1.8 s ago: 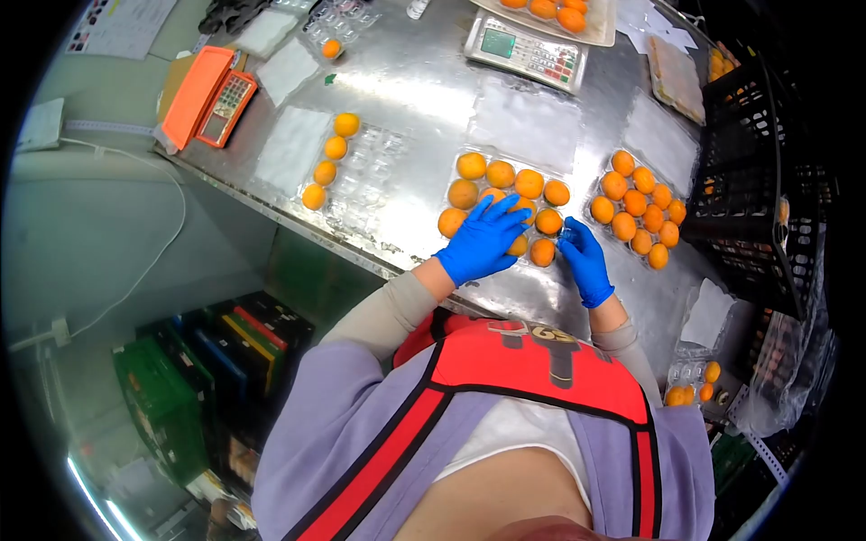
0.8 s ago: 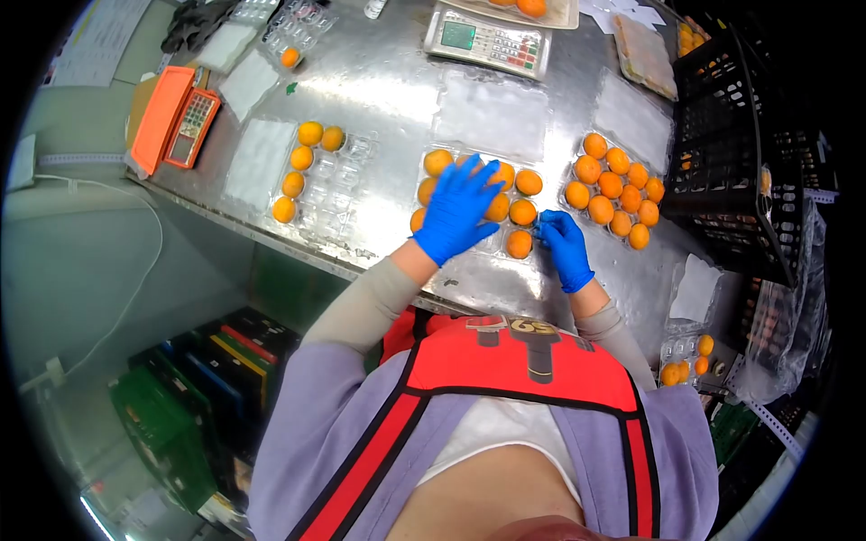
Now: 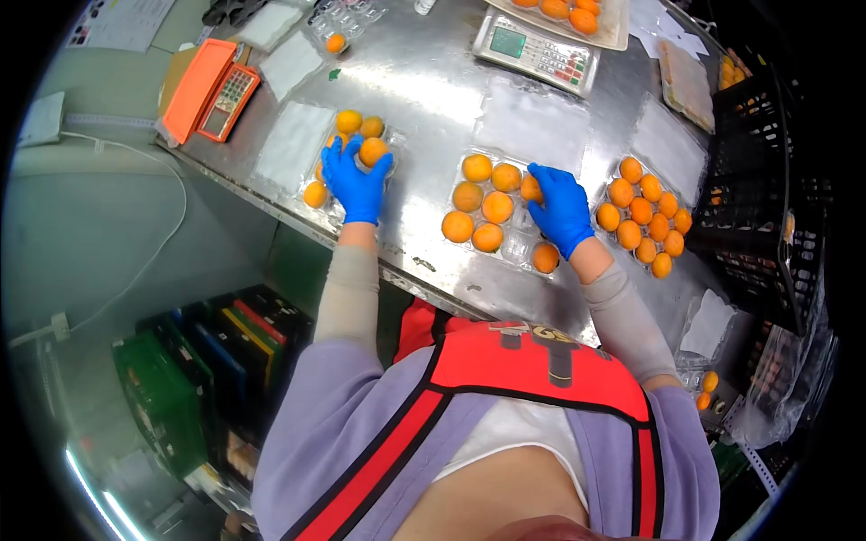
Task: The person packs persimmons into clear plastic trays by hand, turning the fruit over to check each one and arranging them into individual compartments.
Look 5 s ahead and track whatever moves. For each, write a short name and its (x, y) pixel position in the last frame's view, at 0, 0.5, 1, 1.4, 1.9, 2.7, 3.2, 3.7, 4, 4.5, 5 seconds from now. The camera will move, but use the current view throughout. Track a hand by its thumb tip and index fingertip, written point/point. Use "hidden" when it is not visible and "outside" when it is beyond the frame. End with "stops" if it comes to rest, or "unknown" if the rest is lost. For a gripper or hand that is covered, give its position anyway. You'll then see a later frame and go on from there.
orange persimmon: (374, 151) (355, 148) stops
yellowish persimmon: (467, 196) (467, 196) (468, 196) (382, 164) (346, 173) stops
orange persimmon: (506, 177) (506, 177) (506, 177) (506, 177) (503, 178) (435, 194) (335, 207) (337, 198) stops
yellow-orange persimmon: (476, 168) (476, 168) (476, 168) (476, 168) (476, 168) (476, 168) (476, 168) (476, 168) (477, 166) (394, 124) (396, 127)
left hand: (392, 160)/(362, 140) (365, 150)/(337, 139) (473, 208)/(467, 177) (394, 175)/(373, 157) (354, 178)/(333, 167) (445, 212)/(429, 169) (343, 210)/(319, 201) (443, 185)/(422, 153) (474, 178)/(472, 146) (396, 136)/(377, 119) (400, 140)/(384, 112)

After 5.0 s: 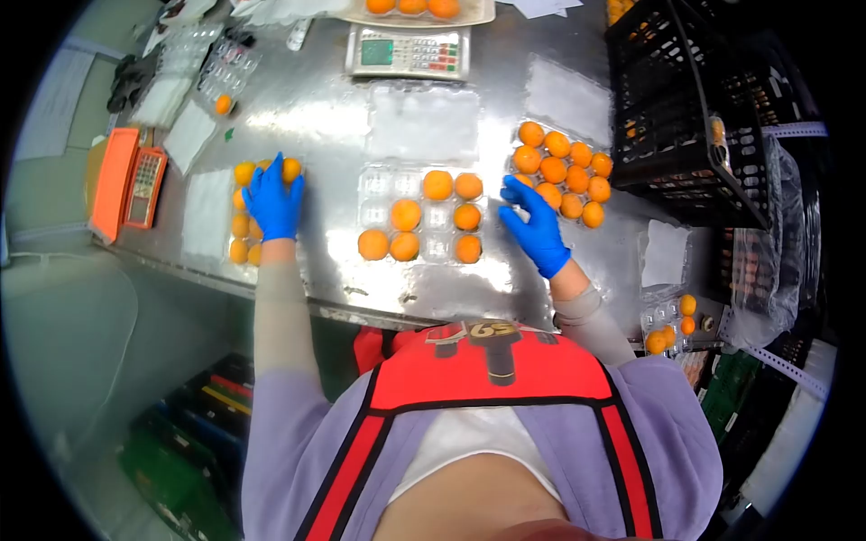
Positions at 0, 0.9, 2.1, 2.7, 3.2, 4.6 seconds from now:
orange persimmon: (406, 214) (406, 215) (419, 206) (440, 203) (414, 197) (430, 209)
left hand: (300, 181)/(278, 158) (387, 225)/(377, 201) (418, 238)/(416, 170) (407, 227)/(428, 161) (420, 232)/(384, 145) (380, 175)/(410, 169)
right hand: (501, 212)/(508, 181) (489, 232)/(487, 210) (438, 239)/(439, 160) (441, 232)/(466, 160) (445, 238)/(486, 139) (429, 235)/(445, 152)

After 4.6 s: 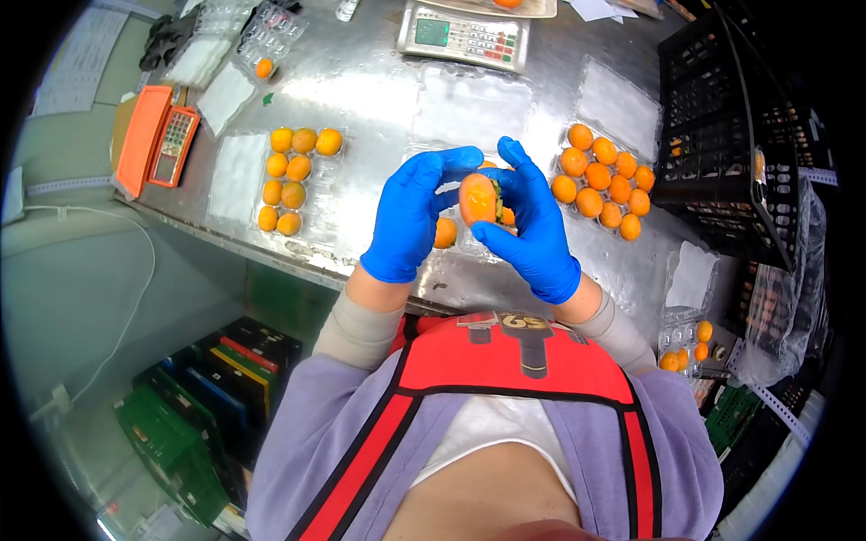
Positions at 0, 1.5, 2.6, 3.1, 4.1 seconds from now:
orange persimmon: (479, 200) (486, 202) (496, 205) (475, 196) (556, 246)
left hand: (436, 159)/(466, 157) (492, 229)/(488, 171) (497, 236)/(490, 172) (483, 216)/(470, 168) (441, 247)/(452, 209)
right hand: (478, 228)/(504, 145) (505, 203)/(493, 154) (525, 185)/(506, 165) (531, 196)/(526, 171) (551, 255)/(564, 218)

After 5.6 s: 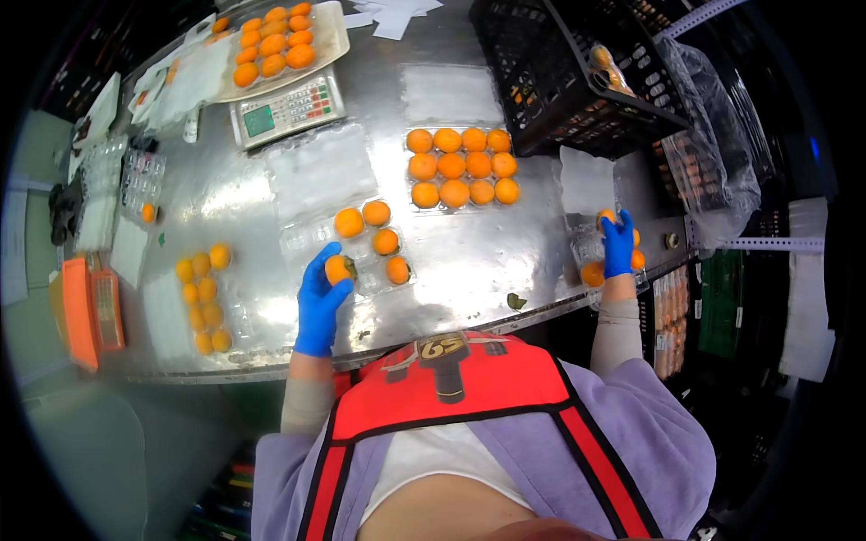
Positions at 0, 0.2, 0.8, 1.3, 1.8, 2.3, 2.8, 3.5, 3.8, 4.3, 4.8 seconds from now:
orange persimmon: (608, 220) (601, 221) (574, 221) stops
orange persimmon: (340, 269) (349, 265) (350, 278) (330, 281) (329, 264) (324, 262) (316, 265) (350, 264) (383, 232) (352, 292) (356, 285)
orange persimmon: (305, 299) (305, 299) (305, 299) (305, 299) (305, 299) (305, 299) (305, 299) (305, 299) (305, 299) (308, 299) (288, 289)
clear plastic clamshell tray: (595, 216) (595, 216) (595, 216) (590, 232) (587, 228) (594, 213) (587, 200) (563, 214) stops
left hand: (349, 283)/(332, 249) (357, 278)/(342, 243) (358, 290)/(343, 256) (339, 293)/(322, 261) (350, 282)/(317, 237) (352, 289)/(310, 231) (344, 293)/(293, 229) (374, 278)/(335, 228) (260, 296)/(225, 275) (320, 310)/(294, 281) (289, 307)/(282, 262)
right hand: (602, 219)/(619, 211) (626, 234)/(648, 225) (569, 192)/(582, 172) (569, 162)/(558, 144) (566, 164)/(556, 152) (609, 151)/(612, 141) (595, 141)/(604, 123) (380, 272)/(368, 236) (388, 243)/(383, 219) (363, 304)/(345, 281) (361, 283)/(345, 262)

